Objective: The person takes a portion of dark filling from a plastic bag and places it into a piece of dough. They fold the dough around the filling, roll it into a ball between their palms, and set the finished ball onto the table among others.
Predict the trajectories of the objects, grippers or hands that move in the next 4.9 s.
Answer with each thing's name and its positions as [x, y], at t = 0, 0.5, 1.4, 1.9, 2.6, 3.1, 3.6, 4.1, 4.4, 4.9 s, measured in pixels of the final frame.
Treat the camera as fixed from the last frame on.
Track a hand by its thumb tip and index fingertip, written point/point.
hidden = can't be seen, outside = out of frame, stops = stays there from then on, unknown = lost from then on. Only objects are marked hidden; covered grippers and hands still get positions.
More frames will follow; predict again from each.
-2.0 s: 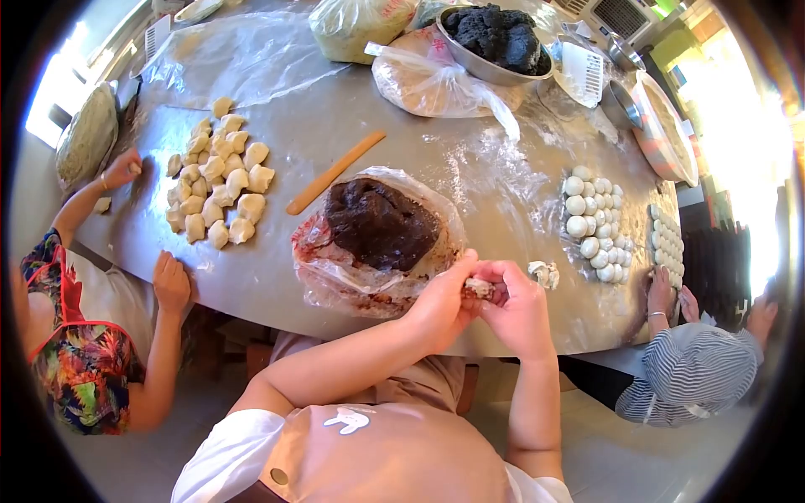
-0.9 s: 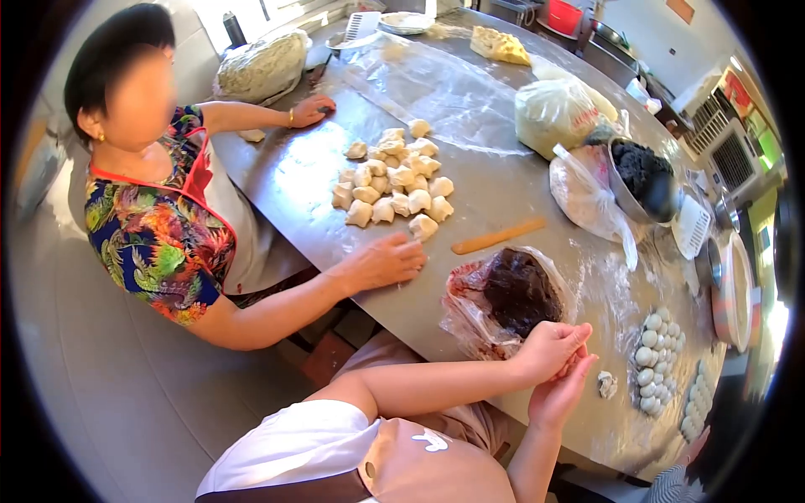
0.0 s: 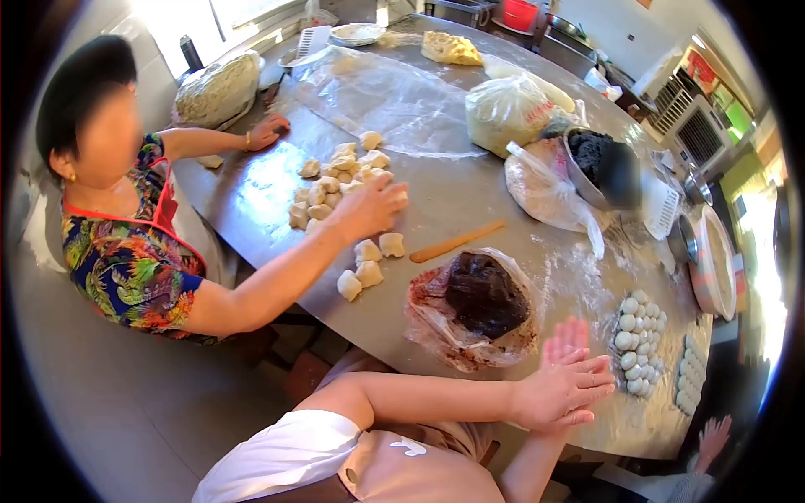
pale dough piece: [350, 285] [350, 285] [355, 283] hidden hidden [342, 297] [407, 303] [443, 283] [464, 294] [478, 307]
small ball of brown filling: hidden hidden [552, 348] [568, 353] [570, 344] [572, 331] [496, 308] [449, 293] [472, 302] [486, 310]
left hand: [587, 409]/[612, 378] [586, 403]/[613, 362] [363, 291]/[350, 262] [353, 280]/[345, 278] [368, 302]/[343, 264] [338, 302]/[336, 284] [404, 283]/[418, 286] [432, 279]/[448, 274] [457, 284]/[473, 279] [478, 299]/[488, 293]
right hand: [607, 366]/[589, 325] [595, 363]/[590, 328] [573, 332]/[556, 324] [583, 338]/[575, 335] [589, 327]/[578, 325] [583, 331]/[578, 324] [508, 313]/[506, 297] [447, 305]/[455, 293] [467, 315]/[482, 298] [488, 323]/[504, 308]

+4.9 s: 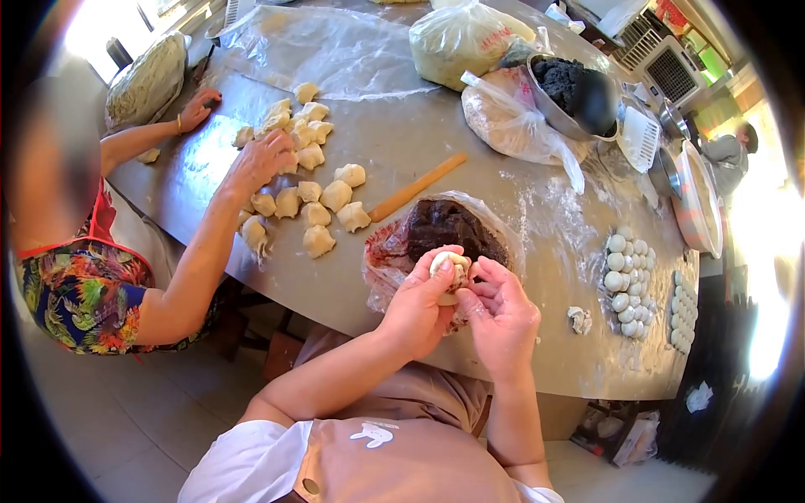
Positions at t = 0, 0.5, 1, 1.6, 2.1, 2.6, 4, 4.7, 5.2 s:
pale dough piece: [448, 269] [457, 272] [451, 267] [460, 282] [484, 297] [497, 312] [484, 304] [439, 280] [403, 259]
small ball of brown filling: [458, 273] [460, 274] [461, 274] [461, 281] [482, 300] [504, 311] hidden hidden hidden
left hand: [445, 260]/[458, 250] [454, 271]/[466, 260] [450, 262]/[461, 249] [466, 285]/[470, 261] [497, 303]/[496, 282] [495, 294]/[510, 293] [479, 289]/[491, 288] [472, 284]/[485, 252] [411, 230]/[436, 269]
right hand: [462, 289]/[479, 268] [470, 287]/[475, 281] [477, 285]/[481, 282] [542, 308]/[545, 301] [573, 325]/[580, 315] [475, 355]/[535, 284] [544, 294]/[493, 246] [504, 261]/[502, 218] [507, 270]/[481, 217]

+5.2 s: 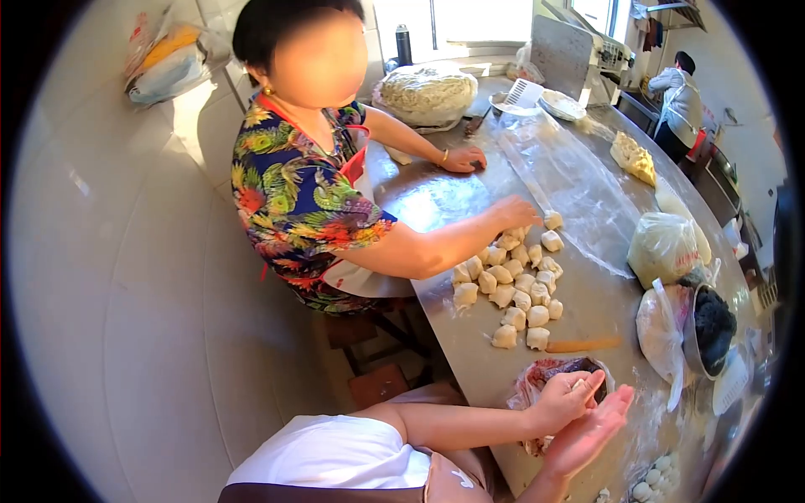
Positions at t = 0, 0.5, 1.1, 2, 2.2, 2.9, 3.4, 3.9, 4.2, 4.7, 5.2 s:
pale dough piece: [580, 386] [572, 408] [570, 395] [584, 389] [577, 399] [567, 387] [562, 397] [556, 406] [571, 400] stops
left hand: [599, 372]/[590, 403] [592, 418]/[596, 420] [591, 399]/[592, 404] [595, 396]/[598, 387] [585, 431]/[598, 396] [577, 396]/[592, 354] [573, 380]/[564, 392] [572, 394]/[571, 406] [578, 387]/[600, 363] [574, 360]/[599, 372] [574, 363]/[594, 388]
right hand: [625, 423]/[626, 388] [594, 420]/[580, 395] [585, 414]/[587, 389] [606, 401]/[585, 380] [618, 401]/[588, 375] [596, 393]/[568, 371] [571, 398]/[565, 374] [580, 411]/[567, 383] [599, 403]/[563, 397] [597, 403]/[572, 397] [586, 399]/[580, 394]

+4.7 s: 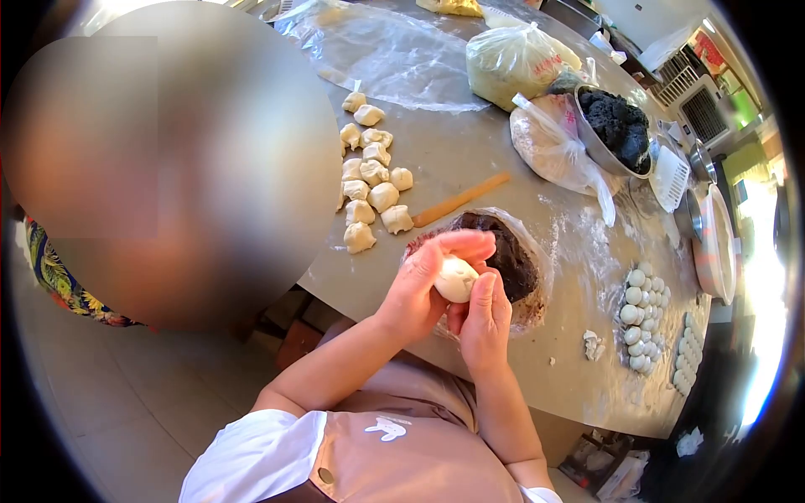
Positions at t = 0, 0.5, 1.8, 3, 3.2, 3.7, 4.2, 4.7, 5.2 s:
pale dough piece: [455, 279] [458, 284] [462, 290] [462, 289] [522, 309] [584, 305] [577, 306] [567, 308] [585, 312]
left hand: [420, 239]/[473, 233] [430, 238]/[482, 253] [468, 254]/[490, 270] [478, 285]/[487, 270] [443, 277]/[457, 244] [375, 261]/[375, 249] [383, 265]/[382, 250] [384, 265]/[384, 253] [385, 268]/[386, 262]
right hand: [492, 274]/[459, 277] [473, 276]/[468, 267] [505, 274]/[455, 272] [498, 282]/[458, 265] [552, 287]/[532, 290] [583, 298]/[591, 299] [613, 271]/[610, 272] [584, 275]/[599, 270] [579, 321]/[590, 304]

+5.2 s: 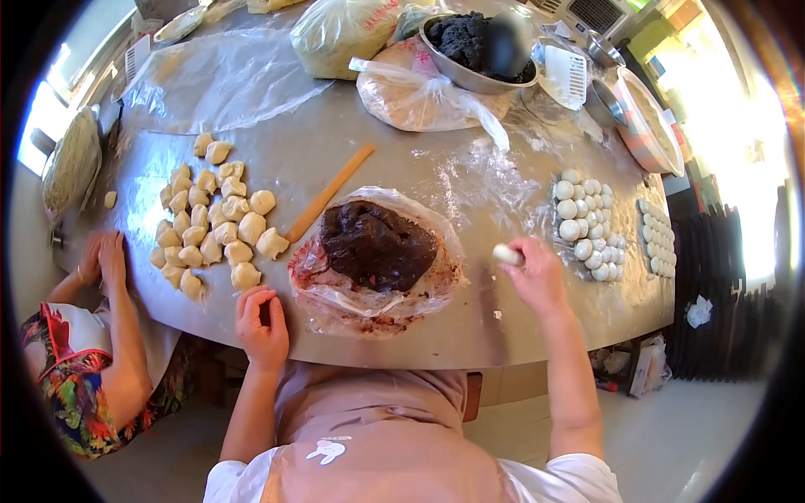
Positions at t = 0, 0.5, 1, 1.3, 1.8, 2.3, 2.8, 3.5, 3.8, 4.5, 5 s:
pale dough piece: [508, 255] [496, 245] [499, 246] [499, 248] [331, 289] [302, 321] [330, 331] [298, 299] [299, 296] [301, 304] [318, 321]
left hand: [273, 301]/[271, 295] [273, 297]/[271, 292] [271, 299]/[269, 293] [270, 299]/[268, 295] [308, 289]/[332, 252] [282, 297]/[311, 278] [318, 303]/[345, 291] [300, 287]/[325, 264] [277, 285]/[311, 254] [252, 292]/[313, 261] [274, 303]/[335, 279]
right hand: [505, 266]/[510, 245] [503, 193]/[521, 185] [507, 204]/[517, 193] [501, 252]/[513, 242] [338, 298]/[355, 284] [324, 317]/[304, 291] [349, 325]/[341, 320] [311, 301]/[309, 297] [321, 279]/[326, 279] [301, 316]/[296, 289] [316, 315]/[317, 313]

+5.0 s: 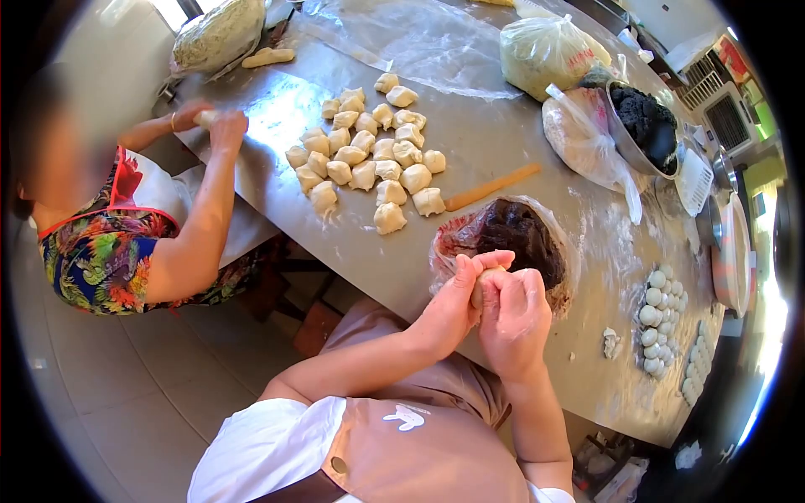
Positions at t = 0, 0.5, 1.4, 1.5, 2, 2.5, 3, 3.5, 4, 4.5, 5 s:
pale dough piece: [483, 289] [489, 315] [504, 300] [508, 299] [483, 284] [554, 335] [672, 393] [682, 379] hidden hidden hidden
ragged clump of dough scraps: [611, 342] [611, 342] [611, 342] [611, 342] [611, 342] [611, 342] [611, 342] [611, 342] [611, 342] [611, 342] [565, 353]
left hand: [456, 255]/[507, 261] [474, 259]/[522, 274] [488, 260]/[530, 272] [485, 247]/[535, 269] [455, 227]/[511, 236] [557, 268]/[582, 287] [598, 252]/[598, 260] [602, 263]/[599, 267] [615, 274]/[611, 278] [516, 251]/[525, 249] [401, 235]/[421, 233]
right hand: [486, 283]/[491, 282] [494, 301]/[499, 291] [537, 250]/[545, 217] [597, 256]/[568, 217] [478, 314]/[504, 277] [550, 341]/[560, 321] [681, 392]/[673, 394] [684, 381]/[679, 390] [677, 381]/[682, 385] [626, 363]/[636, 355] [573, 357]/[581, 350]

